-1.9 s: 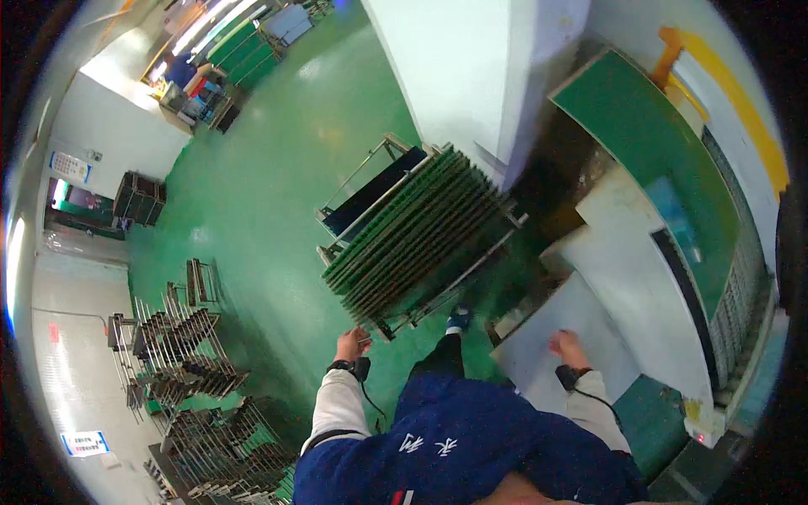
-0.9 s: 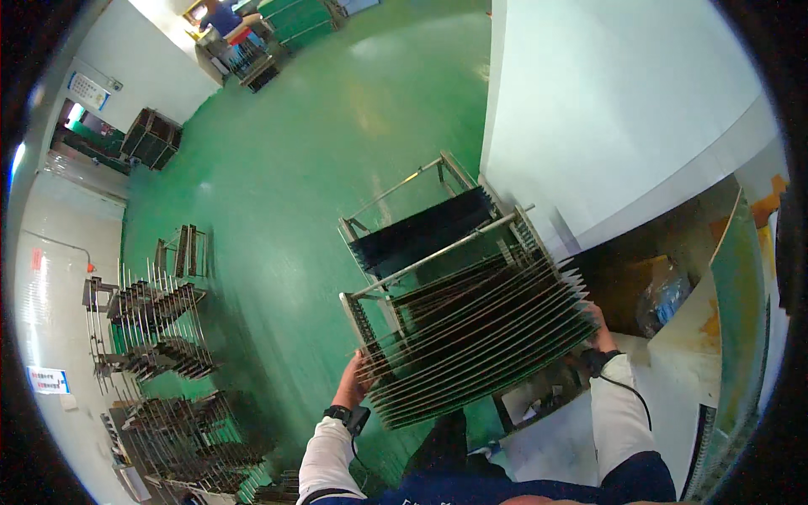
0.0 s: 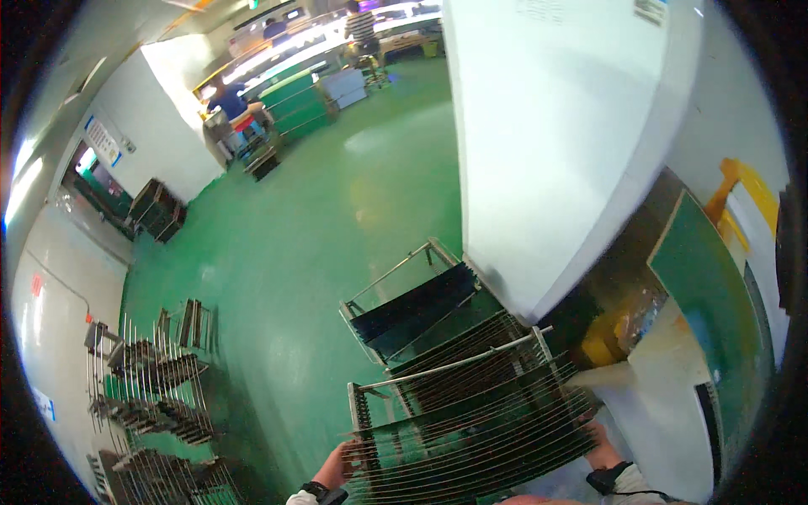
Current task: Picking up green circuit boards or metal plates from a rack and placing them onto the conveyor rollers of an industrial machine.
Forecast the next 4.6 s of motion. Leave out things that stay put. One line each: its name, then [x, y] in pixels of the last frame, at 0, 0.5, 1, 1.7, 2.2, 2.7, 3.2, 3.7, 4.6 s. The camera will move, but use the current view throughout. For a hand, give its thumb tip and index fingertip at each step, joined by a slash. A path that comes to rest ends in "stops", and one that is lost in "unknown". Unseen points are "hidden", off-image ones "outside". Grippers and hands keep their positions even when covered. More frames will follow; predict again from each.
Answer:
metal rack of green circuit boards: [465, 432] [499, 493] outside outside outside outside outside outside outside
left hand: [349, 443]/[362, 443] [357, 439]/[371, 440] [525, 447]/[522, 447] [503, 461]/[503, 458] [478, 481]/[492, 469] [513, 488]/[513, 487] [525, 484]/[524, 481] unknown
right hand: [581, 422]/[571, 417] outside outside outside outside outside outside outside outside

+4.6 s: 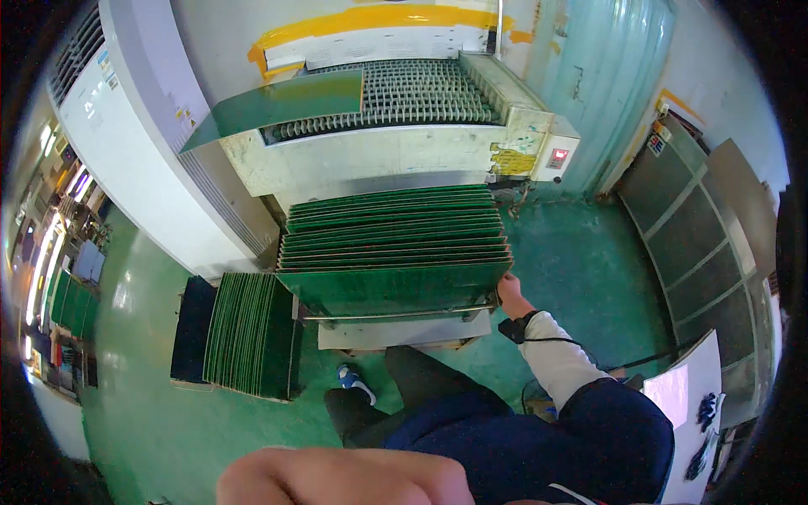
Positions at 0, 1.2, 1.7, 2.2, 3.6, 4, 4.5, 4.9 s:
green circuit board: [284, 101] [284, 101] [284, 101] [284, 101] [284, 101] [284, 101] [284, 101] [251, 15]
right hand: [495, 272]/[491, 271] [497, 272]/[493, 273] [493, 271]/[489, 275] [487, 273]/[483, 278] [479, 279]/[476, 275] [538, 235]/[537, 246] [322, 120]/[315, 140] [307, 114]/[302, 119]

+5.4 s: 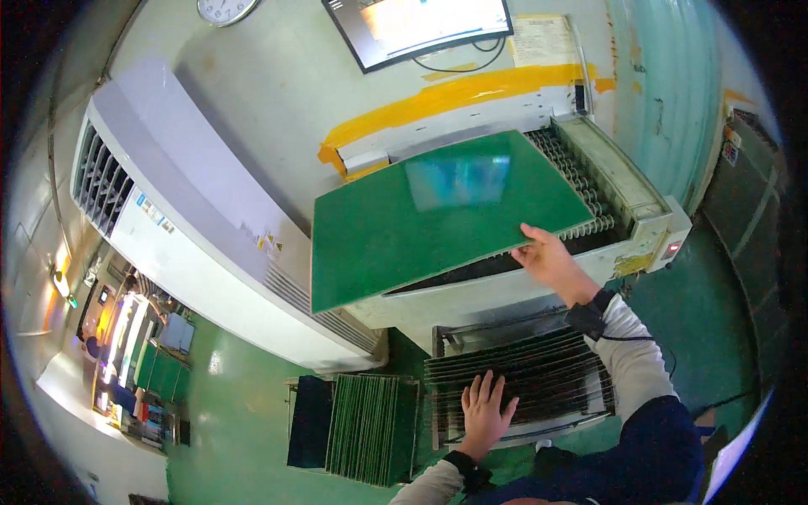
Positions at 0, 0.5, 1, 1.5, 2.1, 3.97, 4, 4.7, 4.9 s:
green circuit board: [442, 212] [505, 193] [494, 205] [498, 201] [497, 187] [503, 155] stops
left hand: [516, 398]/[502, 376] [511, 397]/[495, 376] [507, 399]/[489, 382] [505, 399]/[489, 382] [506, 400]/[490, 382] [493, 407]/[481, 388] [492, 407]/[480, 388] [496, 404]/[484, 384] [497, 400]/[483, 382]
right hand: [525, 224]/[519, 225] [553, 218]/[548, 219] [535, 222]/[530, 225] [539, 227]/[533, 235] [511, 241]/[510, 218] [627, 285]/[623, 297] [634, 285]/[631, 298] [664, 280]/[660, 285] [671, 275]/[664, 280]

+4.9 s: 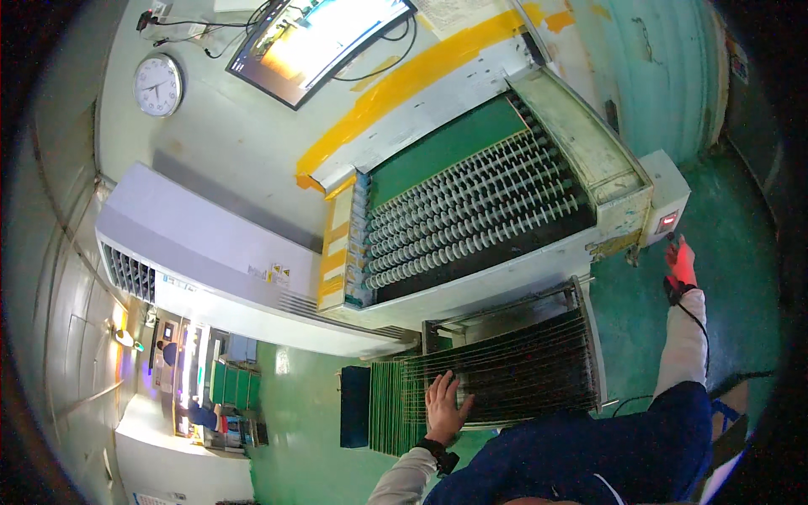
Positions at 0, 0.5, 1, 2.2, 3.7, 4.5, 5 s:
right hand: [681, 234]/[675, 239] [668, 233]/[662, 240] stops

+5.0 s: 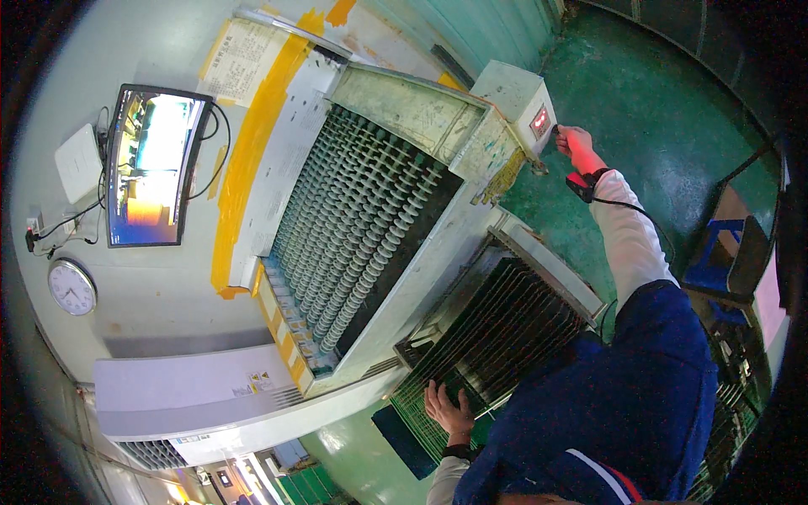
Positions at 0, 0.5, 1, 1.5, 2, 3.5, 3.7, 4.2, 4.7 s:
left hand: [463, 390]/[444, 384] [463, 390]/[445, 384] [463, 390]/[445, 385] [463, 390]/[444, 384] [463, 390]/[445, 384] [468, 386]/[448, 380] [470, 381]/[448, 375] [473, 375]/[451, 371] [473, 371]/[453, 365]
right hand: [556, 124]/[558, 127] [556, 125]/[558, 128] [556, 126]/[557, 128] [556, 126]/[556, 127] [556, 125]/[557, 127] [527, 171]/[533, 180] [497, 215]/[504, 216] [446, 337]/[451, 317] [443, 317]/[448, 302]

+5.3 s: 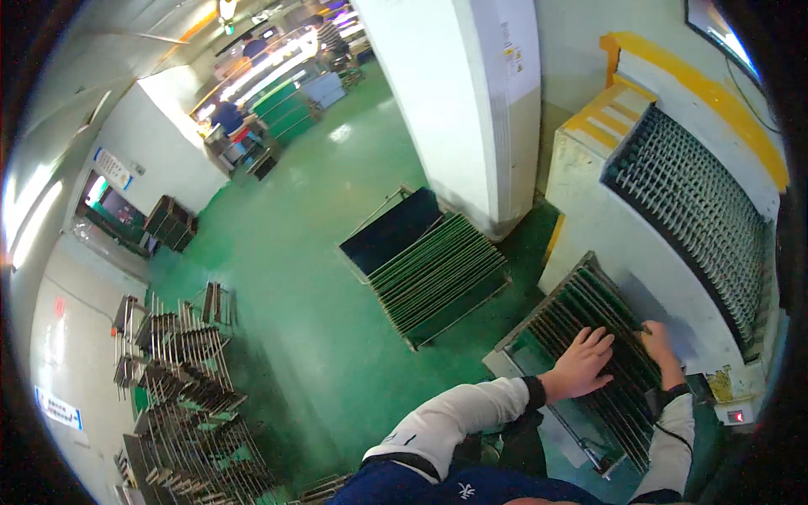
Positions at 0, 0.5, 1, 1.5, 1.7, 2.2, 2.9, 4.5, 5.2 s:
green circuit board: [631, 316] [641, 308] [638, 331] [623, 321] [629, 312] [738, 211] [718, 191] [720, 181] [720, 181]
green circuit board: hidden hidden hidden hidden hidden hidden hidden [620, 336] [642, 320]
left hand: [606, 380]/[605, 352] [612, 365]/[608, 340] [609, 363]/[610, 336] [601, 375]/[600, 348] [601, 374]/[600, 346] [599, 373]/[598, 346] [591, 375]/[590, 347] [599, 372]/[598, 343] [604, 370]/[603, 343]
right hand: [639, 333]/[642, 330] [672, 299]/[675, 302] [637, 318]/[643, 313] [628, 336]/[628, 331] [630, 335]/[634, 328] unknown

